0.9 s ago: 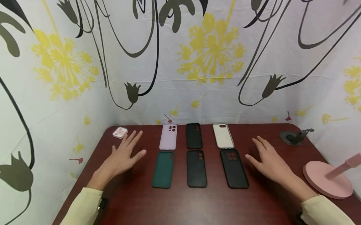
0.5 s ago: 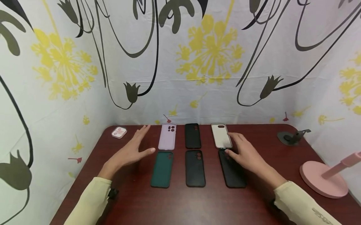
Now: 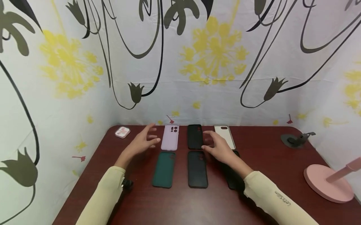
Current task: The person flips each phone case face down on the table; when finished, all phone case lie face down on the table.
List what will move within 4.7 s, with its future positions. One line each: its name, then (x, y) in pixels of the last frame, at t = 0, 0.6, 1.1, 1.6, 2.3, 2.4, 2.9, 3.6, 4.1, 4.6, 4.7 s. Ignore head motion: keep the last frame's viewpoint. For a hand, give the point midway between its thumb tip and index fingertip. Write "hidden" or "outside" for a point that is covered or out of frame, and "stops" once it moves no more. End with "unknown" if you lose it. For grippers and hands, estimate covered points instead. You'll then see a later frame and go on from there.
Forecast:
left hand: (161, 131) (166, 128) (168, 131) (168, 132) (168, 129) (167, 129) (169, 124) (178, 123) (174, 126) stops
right hand: (206, 139) (187, 136) (179, 135) (181, 136) (180, 136) (180, 135) (179, 133) (175, 131) stops

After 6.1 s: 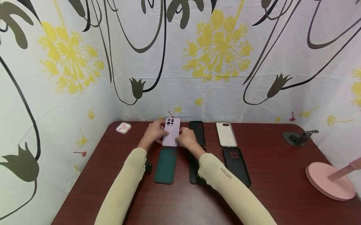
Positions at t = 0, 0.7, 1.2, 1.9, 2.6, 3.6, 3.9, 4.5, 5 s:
left hand: (171, 127) (170, 130) (174, 124) (195, 128) (194, 132) (194, 129) stops
right hand: (181, 137) (180, 139) (188, 129) (207, 130) (207, 133) (207, 133) (206, 133) (204, 133) (204, 131)

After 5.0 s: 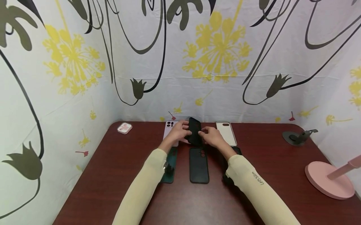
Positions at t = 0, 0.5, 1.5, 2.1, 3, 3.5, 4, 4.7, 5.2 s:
left hand: (193, 127) (196, 126) (200, 127) (199, 130) (197, 126) (195, 127) (193, 130) (199, 123) (216, 125)
right hand: (204, 131) (203, 130) (204, 124) (210, 123) (210, 123) (208, 128) (206, 129) (216, 124) (236, 124)

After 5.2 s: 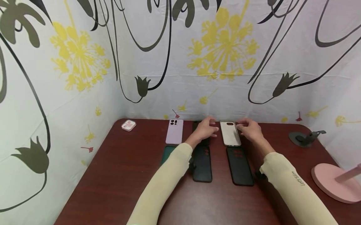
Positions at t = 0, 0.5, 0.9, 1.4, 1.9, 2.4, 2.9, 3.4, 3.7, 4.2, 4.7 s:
left hand: (221, 124) (222, 128) (223, 129) (225, 128) (228, 127) (231, 126) (236, 124) (237, 126) (234, 129) stops

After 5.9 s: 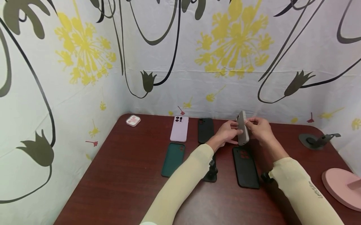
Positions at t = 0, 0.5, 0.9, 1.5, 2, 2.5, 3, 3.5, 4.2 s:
left hand: (244, 127) (243, 128) (239, 128) (237, 127) (236, 128) (236, 137) stops
right hand: (248, 120) (248, 120) (247, 122) (249, 126) (249, 129) (249, 130) (249, 131) (249, 132) (257, 145)

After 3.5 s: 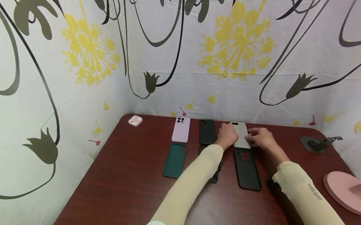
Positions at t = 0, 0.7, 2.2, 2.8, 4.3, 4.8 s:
left hand: (238, 137) (238, 136) (246, 159) (246, 163) (250, 166) (248, 163)
right hand: (250, 134) (258, 147) (258, 163) (259, 163) (258, 158) (253, 163)

